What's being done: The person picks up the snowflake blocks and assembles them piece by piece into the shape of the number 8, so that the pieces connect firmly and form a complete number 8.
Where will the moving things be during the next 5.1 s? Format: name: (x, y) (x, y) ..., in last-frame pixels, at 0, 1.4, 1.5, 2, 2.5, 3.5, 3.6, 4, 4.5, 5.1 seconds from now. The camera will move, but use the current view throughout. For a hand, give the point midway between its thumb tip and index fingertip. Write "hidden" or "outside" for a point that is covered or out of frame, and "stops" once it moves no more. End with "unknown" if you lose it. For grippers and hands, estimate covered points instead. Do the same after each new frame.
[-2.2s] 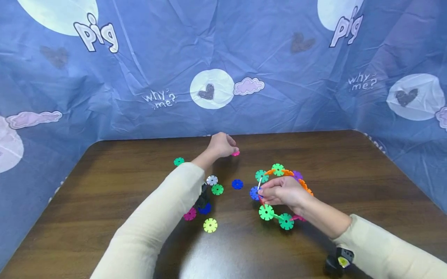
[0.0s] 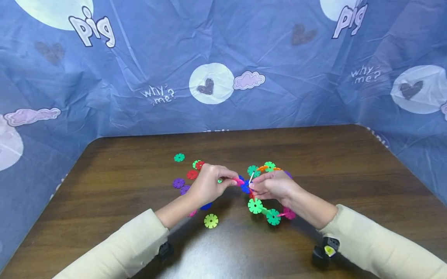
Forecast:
multicolored snowflake block ring: (270, 193) (271, 191) (271, 192) (271, 196) (285, 191) (285, 189) (285, 188) (280, 189) (280, 189) (280, 193)
pink snowflake block: (239, 181) (242, 186) (242, 188) (244, 188) (258, 183) (257, 187) (257, 187) (252, 187) stops
right hand: (246, 183) (246, 188) (246, 190) (247, 191) (262, 187) (261, 189) (261, 188) (257, 189) stops

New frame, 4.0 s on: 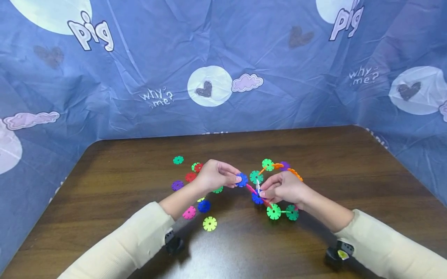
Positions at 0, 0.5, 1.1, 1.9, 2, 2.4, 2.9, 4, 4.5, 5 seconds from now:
multicolored snowflake block ring: (279, 191) (278, 191) (279, 194) (278, 211) (277, 212) (276, 214) stops
pink snowflake block: (251, 189) (251, 193) (252, 190) (248, 196) (248, 196) (247, 196) (244, 197) (241, 197) (242, 198) (244, 197)
blue snowflake block: (241, 180) (242, 186) (244, 184) (244, 187) (243, 187) (244, 187) (240, 189) stops
yellow snowflake block: (210, 223) (210, 223) (210, 223) (210, 223) (210, 223) (210, 223) (210, 224) (224, 188) (229, 187) (232, 185)
left hand: (238, 176) (240, 182) (241, 180) (240, 181) (239, 181) (222, 187) (210, 217) (222, 185) (227, 185) (230, 182)
right hand: (255, 191) (256, 193) (256, 193) (244, 183) (245, 183) (245, 185) (240, 185) (236, 184) stops

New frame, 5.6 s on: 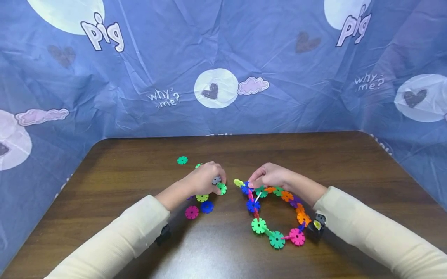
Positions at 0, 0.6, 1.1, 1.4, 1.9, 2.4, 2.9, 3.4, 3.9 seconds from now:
multicolored snowflake block ring: (278, 215) (278, 216) (279, 216) (280, 216) (268, 219) (256, 228) (258, 230) stops
light green snowflake block: (221, 188) (227, 180) (229, 181) (229, 183) (231, 173) (239, 173) (241, 174) stops
left hand: (220, 187) (224, 177) (227, 178) (227, 180) (227, 169) (232, 172) (228, 172) (197, 202) (194, 206)
right hand: (245, 184) (243, 184) (242, 185) (242, 185) (241, 180) (242, 177) (240, 170) stops

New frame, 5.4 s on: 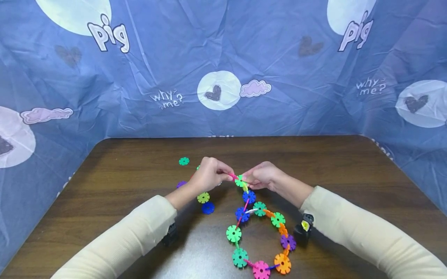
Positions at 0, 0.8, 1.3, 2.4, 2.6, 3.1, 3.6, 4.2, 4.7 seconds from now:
multicolored snowflake block ring: (261, 239) (264, 242) (264, 243) (263, 243) (263, 244) (249, 237) (238, 246) (239, 248) (239, 250)
pink snowflake block: (247, 205) (249, 208) (249, 209) (247, 210) (247, 210) (240, 203) (240, 210) (240, 212) (241, 214)
blue snowflake block: (249, 197) (252, 200) (253, 201) (250, 202) (250, 201) (245, 196) (248, 204) (248, 207) (249, 209)
yellow snowflake block: (245, 188) (248, 190) (249, 192) (247, 192) (245, 193) (243, 187) (248, 195) (248, 198) (249, 200)
light green snowflake block: (241, 181) (244, 183) (246, 183) (242, 185) (241, 185) (242, 179) (249, 186) (248, 189) (249, 191)
pink snowflake block: (234, 177) (236, 178) (237, 179) (234, 180) (233, 180) (236, 173) (243, 178) (242, 181) (244, 183)
blue snowflake block: (208, 208) (208, 207) (218, 193) (223, 177) (224, 179) (229, 169) (236, 173) (236, 176) (237, 177)
left hand: (232, 175) (209, 203) (216, 193) (219, 174) (221, 176) (224, 167) (231, 171) (217, 176) (219, 177)

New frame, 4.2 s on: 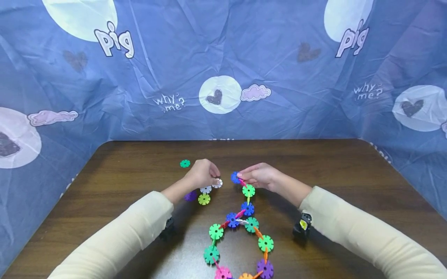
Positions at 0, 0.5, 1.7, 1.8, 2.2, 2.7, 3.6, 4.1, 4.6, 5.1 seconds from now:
multicolored snowflake block ring: (239, 250) (239, 251) (240, 254) (240, 254) (240, 254) (240, 255) (239, 257) (239, 256) (242, 258) (244, 255)
pink snowflake block: (240, 214) (241, 216) (241, 218) (240, 218) (242, 218) (242, 220) (242, 221) (242, 221) (246, 224) (253, 224)
blue snowflake block: (248, 208) (249, 210) (248, 212) (248, 213) (249, 212) (249, 215) (249, 217) (250, 217) (255, 220) (262, 222)
yellow snowflake block: (248, 200) (249, 202) (249, 202) (248, 203) (250, 203) (250, 206) (250, 207) (250, 208) (257, 211) (266, 213)
light green snowflake block: (249, 191) (250, 193) (249, 193) (249, 193) (251, 194) (251, 197) (250, 198) (251, 198) (258, 202) (269, 204)
pink snowflake block: (242, 183) (244, 185) (243, 185) (243, 186) (245, 185) (245, 188) (244, 189) (246, 189) (253, 192) (265, 196)
blue snowflake block: (237, 177) (238, 179) (236, 179) (236, 180) (238, 180) (239, 183) (238, 184) (240, 185) (248, 186) (261, 188)
white snowflake block: (217, 183) (221, 182) (230, 177) (229, 178) (230, 178) (231, 181) (231, 182) (233, 183) (241, 182) (253, 183)
white snowflake block: (206, 189) (206, 189) (206, 189) (206, 189) (206, 189) (206, 188) (222, 182) (224, 182) (232, 181) (245, 181)
left hand: (218, 178) (219, 179) (228, 176) (226, 177) (219, 179) (205, 186) (218, 178) (222, 178) (228, 176) (208, 192)
right hand: (235, 174) (236, 175) (237, 176) (235, 176) (237, 176) (237, 179) (237, 180) (238, 180) (234, 176) (244, 178)

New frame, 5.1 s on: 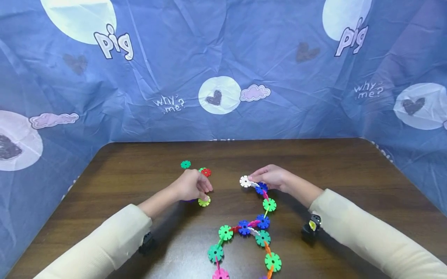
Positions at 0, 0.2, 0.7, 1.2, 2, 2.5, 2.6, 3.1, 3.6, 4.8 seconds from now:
multicolored snowflake block ring: (244, 256) (245, 256) (245, 256) (244, 257) (231, 247) (234, 238) (234, 238) (234, 237) (233, 239) (229, 243)
pink snowflake block: (254, 224) (256, 224) (256, 226) (254, 226) (243, 215) (247, 208) (247, 208) (248, 208) (247, 210) (243, 213)
blue snowflake block: (263, 222) (265, 224) (266, 225) (263, 224) (252, 214) (256, 208) (257, 208) (258, 209) (256, 211) (252, 213)
yellow snowflake block: (266, 213) (269, 215) (269, 217) (267, 216) (255, 206) (260, 201) (261, 201) (262, 202) (260, 204) (256, 205)
light green snowflake block: (270, 205) (273, 206) (273, 208) (270, 207) (259, 198) (264, 194) (266, 194) (266, 195) (265, 197) (261, 198)
pink snowflake block: (265, 196) (269, 197) (270, 198) (266, 198) (257, 189) (262, 186) (264, 186) (264, 187) (263, 188) (259, 189)
blue snowflake block: (261, 188) (265, 189) (265, 191) (262, 190) (254, 182) (260, 179) (261, 179) (262, 179) (260, 181) (257, 182)
white snowflake block: (254, 184) (257, 185) (257, 187) (254, 186) (247, 177) (253, 173) (255, 173) (256, 174) (253, 175) (250, 176)
white snowflake block: (245, 181) (249, 183) (249, 184) (247, 182) (240, 174) (247, 170) (249, 170) (250, 170) (247, 172) (243, 172)
yellow snowflake block: (204, 201) (205, 200) (216, 192) (237, 184) (234, 174) (239, 171) (240, 171) (241, 171) (239, 173) (236, 173)
red snowflake block: hidden hidden hidden hidden hidden (197, 181) (197, 181) (198, 182) (225, 176) (229, 175)
left hand: (208, 193) (205, 197) (215, 188) (234, 182) (233, 172) (200, 176) (197, 179) (196, 178) (223, 172) (226, 171)
right hand: (245, 178) (247, 179) (248, 180) (246, 179) (239, 171) (246, 167) (247, 167) (247, 167) (245, 168) (242, 170)

